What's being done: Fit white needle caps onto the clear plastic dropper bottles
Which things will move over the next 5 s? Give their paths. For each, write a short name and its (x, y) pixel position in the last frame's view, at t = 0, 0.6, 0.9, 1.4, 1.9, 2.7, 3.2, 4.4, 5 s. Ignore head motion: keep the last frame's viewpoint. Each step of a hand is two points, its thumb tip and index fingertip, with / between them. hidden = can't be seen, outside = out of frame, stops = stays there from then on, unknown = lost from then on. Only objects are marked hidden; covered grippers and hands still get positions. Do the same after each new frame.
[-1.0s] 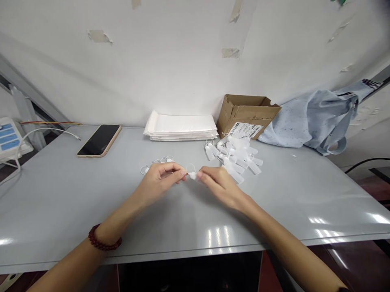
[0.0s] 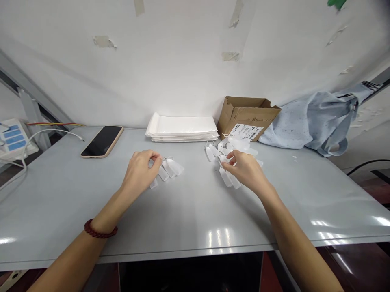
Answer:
clear dropper bottle with white cap: (232, 174) (209, 172) (209, 172) (206, 172) (206, 172) (206, 172) (204, 174) (204, 175) (200, 177)
left hand: (161, 157)/(161, 160) (181, 163)/(182, 158) (185, 167)/(186, 171) (189, 172)/(190, 177) (188, 172)/(190, 176) (188, 173)/(191, 177) (188, 175)/(190, 180) (188, 174)/(190, 178) (187, 176)/(187, 183)
right hand: (224, 163)/(226, 161) (211, 168)/(204, 172) (212, 167)/(206, 173) (208, 165)/(203, 174) (208, 165)/(202, 174) (206, 166)/(200, 174) (205, 168)/(198, 175) (203, 167)/(198, 175) (200, 171)/(195, 176)

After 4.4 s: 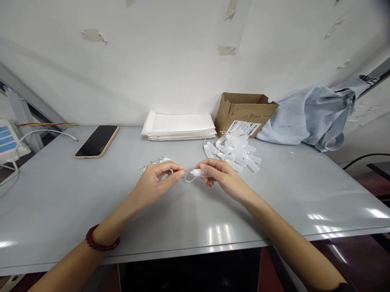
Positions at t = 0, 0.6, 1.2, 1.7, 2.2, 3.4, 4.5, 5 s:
clear dropper bottle with white cap: hidden hidden hidden hidden hidden (224, 175) (214, 190) (209, 188)
left hand: (185, 172)/(187, 176) (184, 175)/(185, 181) (184, 176)/(185, 182) (181, 167)/(185, 175) (186, 174)/(185, 183) (154, 150)/(155, 158) (181, 168)/(187, 176) (183, 170)/(183, 185)
right hand: (200, 165)/(196, 173) (197, 169)/(193, 174) (196, 171)/(192, 175) (198, 166)/(195, 171) (196, 167)/(194, 173) (221, 173)/(229, 175) (212, 183)/(212, 198) (208, 186)/(206, 199)

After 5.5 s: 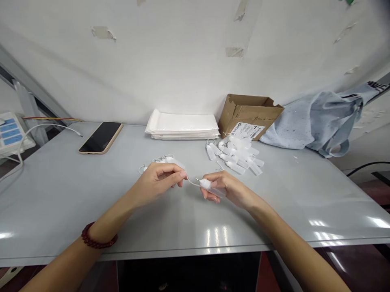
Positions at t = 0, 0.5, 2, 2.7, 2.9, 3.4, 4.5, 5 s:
left hand: (187, 173)/(184, 186) (182, 170)/(186, 181) (189, 180)/(189, 193) (190, 183)/(188, 196) (191, 185)/(187, 198) (189, 178)/(188, 188) (190, 183)/(190, 193) (191, 185)/(191, 195)
right hand: (210, 185)/(207, 199) (209, 178)/(209, 191) (207, 183)/(206, 198) (209, 188)/(207, 198) (208, 189)/(207, 199) (207, 187)/(205, 197) stops

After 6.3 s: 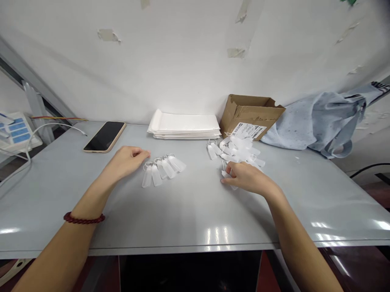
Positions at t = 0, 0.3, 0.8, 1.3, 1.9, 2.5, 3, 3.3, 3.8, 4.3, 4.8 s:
clear dropper bottle with white cap: (230, 179) (221, 171) (209, 178) (208, 178) (206, 181) (206, 181) (205, 181) (204, 182) (207, 185) (208, 186) (208, 188)
left hand: (151, 153)/(149, 159) (156, 148)/(156, 152) (184, 169)/(185, 175) (188, 172)/(188, 178) (190, 173)/(192, 180) (190, 175)/(191, 182) (190, 176)/(191, 183) (190, 177)/(191, 184) (193, 179)/(194, 187) (195, 181)/(195, 191) (196, 185)/(196, 196)
right hand: (225, 180)/(228, 177) (217, 172)/(217, 175) (208, 176)/(205, 181) (205, 178)/(203, 182) (203, 181)/(201, 184) (202, 181)/(201, 185) (201, 181)/(200, 186) (201, 182)/(198, 186) (203, 183)/(200, 187) (206, 185)/(202, 187) (206, 189)/(202, 188)

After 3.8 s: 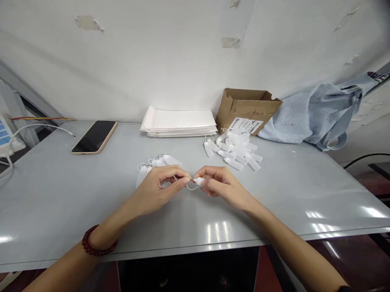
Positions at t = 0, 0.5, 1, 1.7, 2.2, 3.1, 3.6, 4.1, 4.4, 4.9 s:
clear dropper bottle with white cap: (204, 183) (205, 185) (205, 187) (205, 187) (205, 180) (172, 166) (173, 165) hidden hidden hidden
clear dropper bottle with white cap: (208, 148) (208, 148) (208, 148) (208, 148) (208, 148) (210, 149) (211, 154) (197, 164) (196, 166) (196, 168)
left hand: (190, 179)/(191, 186) (191, 180)/(192, 190) (193, 184)/(193, 195) (193, 186)/(192, 196) (190, 178)/(193, 183) (161, 154)/(160, 162) (159, 152)/(160, 155) (171, 155)/(172, 155) (172, 156)/(170, 169) (176, 161)/(176, 172)
right hand: (200, 182)/(197, 186) (203, 184)/(198, 185) (203, 188)/(199, 187) (202, 188)/(199, 188) (202, 179)/(201, 178) (213, 157)/(205, 154) (212, 157)/(207, 159) (200, 167)/(206, 165) (199, 171)/(204, 167) (199, 173)/(204, 168)

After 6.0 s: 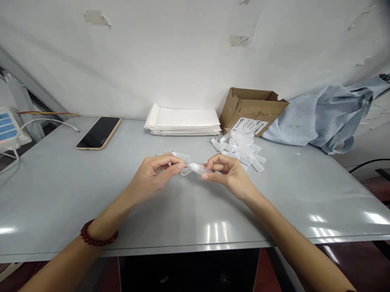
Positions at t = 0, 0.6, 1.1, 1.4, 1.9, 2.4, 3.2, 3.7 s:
right hand: (202, 176)/(210, 171) (202, 177)/(210, 173) (202, 177)/(210, 173) (202, 177)/(210, 173) (201, 177)/(209, 173) (201, 177)/(209, 173) (202, 177)/(206, 169) (202, 177)/(200, 169)

